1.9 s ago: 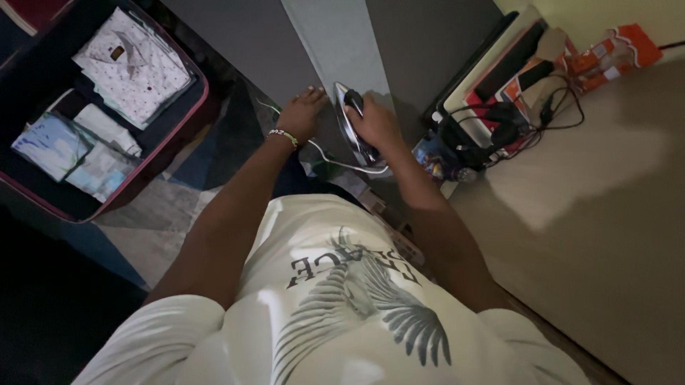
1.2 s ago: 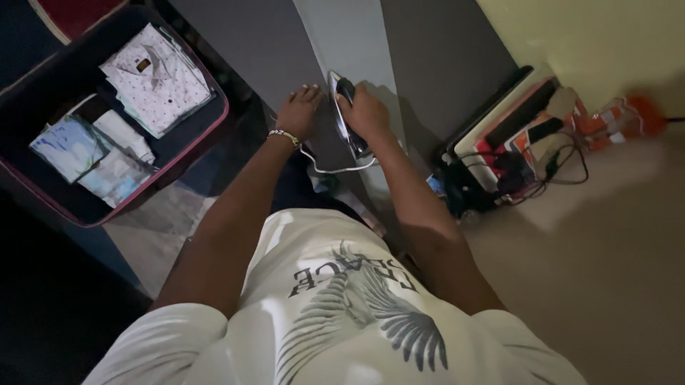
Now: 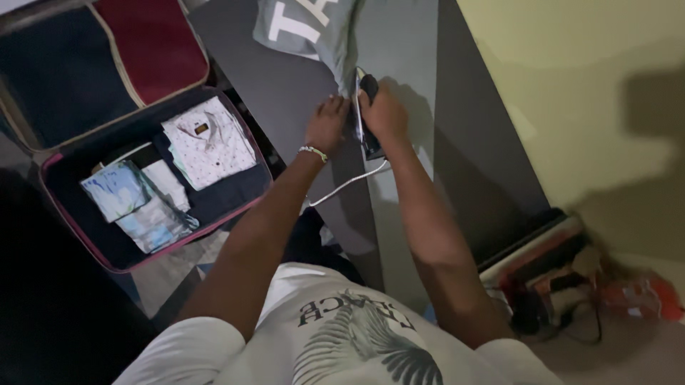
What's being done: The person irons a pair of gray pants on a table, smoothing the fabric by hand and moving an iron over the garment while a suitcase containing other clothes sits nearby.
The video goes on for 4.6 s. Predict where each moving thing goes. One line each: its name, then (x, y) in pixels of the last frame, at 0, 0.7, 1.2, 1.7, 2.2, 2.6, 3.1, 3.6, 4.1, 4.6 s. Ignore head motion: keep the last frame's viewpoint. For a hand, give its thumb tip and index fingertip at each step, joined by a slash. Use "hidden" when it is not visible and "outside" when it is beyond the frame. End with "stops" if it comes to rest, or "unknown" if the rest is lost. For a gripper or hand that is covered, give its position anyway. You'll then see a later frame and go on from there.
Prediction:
black and silver clothes iron: (368, 113) (381, 112) (409, 146) (417, 208) (434, 255) (447, 272) (443, 259) (423, 207) (430, 139) (447, 82)
left hand: (339, 134)/(347, 99) (342, 137)/(353, 120) (358, 180)/(363, 156) (380, 219)/(388, 197) (395, 251)/(403, 234) (409, 258)/(418, 244) (405, 254)/(413, 240) (388, 206)/(400, 188) (390, 145)/(399, 127) (406, 75)/(418, 46)
right hand: (360, 92)/(379, 90) (373, 91)/(391, 87) (407, 126)/(425, 127) (419, 191)/(435, 194) (434, 241)/(447, 245) (448, 259)/(460, 264) (443, 245)/(457, 247) (419, 192)/(432, 189) (430, 114)/(445, 120) (444, 52)/(463, 60)

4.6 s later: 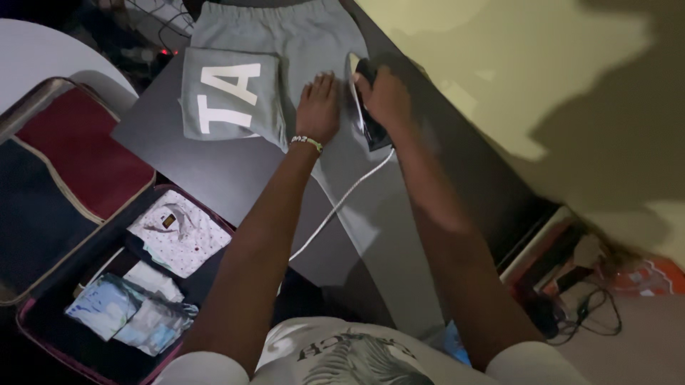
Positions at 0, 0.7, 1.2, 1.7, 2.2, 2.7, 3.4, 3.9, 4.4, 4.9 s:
black and silver clothes iron: (368, 102) (364, 96) (350, 94) (344, 98) (351, 88) (357, 116) (371, 175) (393, 229) (418, 269) (439, 303)
left hand: (333, 105)/(334, 79) (327, 88)/(326, 58) (315, 94)/(306, 76) (312, 97)/(304, 77) (319, 117)/(314, 95) (324, 145)/(321, 134) (336, 192)/(333, 169) (360, 247)/(361, 223) (386, 279)/(388, 256) (404, 302)/(406, 283)
right hand: (354, 77)/(376, 80) (353, 74)/(374, 71) (331, 75)/(347, 62) (324, 83)/(341, 68) (336, 66)/(353, 48) (346, 92)/(363, 89) (365, 157)/(379, 155) (385, 216)/(399, 209) (413, 252)/(427, 249) (430, 291)/(442, 285)

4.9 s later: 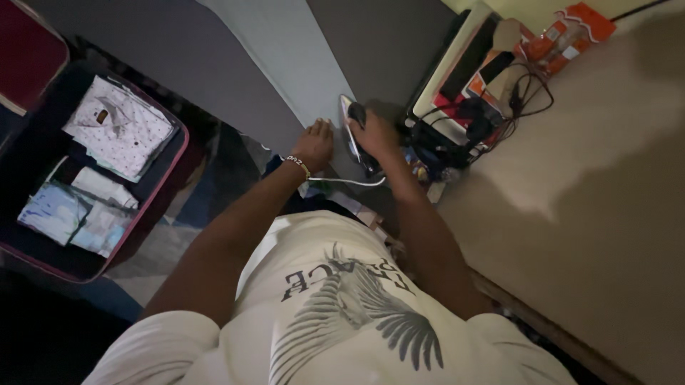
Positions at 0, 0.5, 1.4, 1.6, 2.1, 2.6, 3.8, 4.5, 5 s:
black and silver clothes iron: (359, 136) (367, 148) (303, 118) (282, 96) (238, 27) outside outside outside outside
left hand: (327, 148)/(328, 128) (335, 158)/(339, 139) (270, 127)/(270, 114) (245, 114)/(245, 95) (203, 40)/(195, 11) (193, 12)/outside (186, 9)/outside outside outside
right hand: (346, 122)/(362, 118) (356, 133)/(370, 132) (288, 105)/(307, 101) (263, 81)/(283, 76) (215, 11)/(235, 3) outside outside outside outside

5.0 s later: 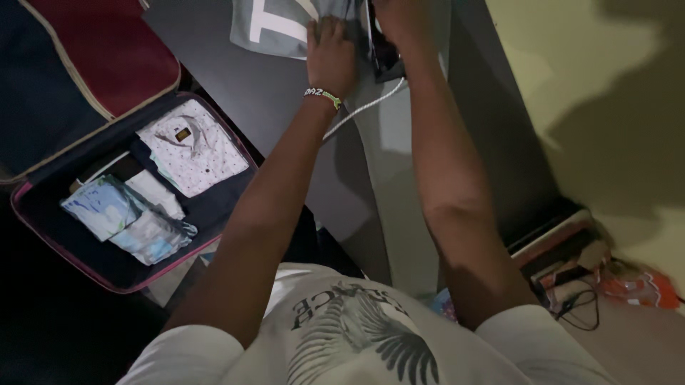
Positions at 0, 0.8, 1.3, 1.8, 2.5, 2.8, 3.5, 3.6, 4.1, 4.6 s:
black and silver clothes iron: (383, 38) (403, 100) (390, 155) (389, 97) (416, 30) (425, 45) (404, 107) (411, 114) (399, 163) (405, 215)
left hand: (347, 59)/(345, 47) (369, 136)/(371, 111) (358, 156)/(364, 135) (359, 115)/(362, 95) (378, 72)/(371, 44) (379, 78)/(371, 44) (373, 132)/(368, 107) (374, 139)/(369, 112) (371, 182)/(369, 157) (376, 241)/(378, 221)
right hand: outside (408, 72)/(424, 81) (384, 134)/(401, 126) (382, 73)/(399, 71) outside/(434, 0) (422, 14)/(446, 14) (398, 88)/(417, 83) (406, 88)/(420, 92) (395, 141)/(411, 138) (400, 198)/(414, 194)

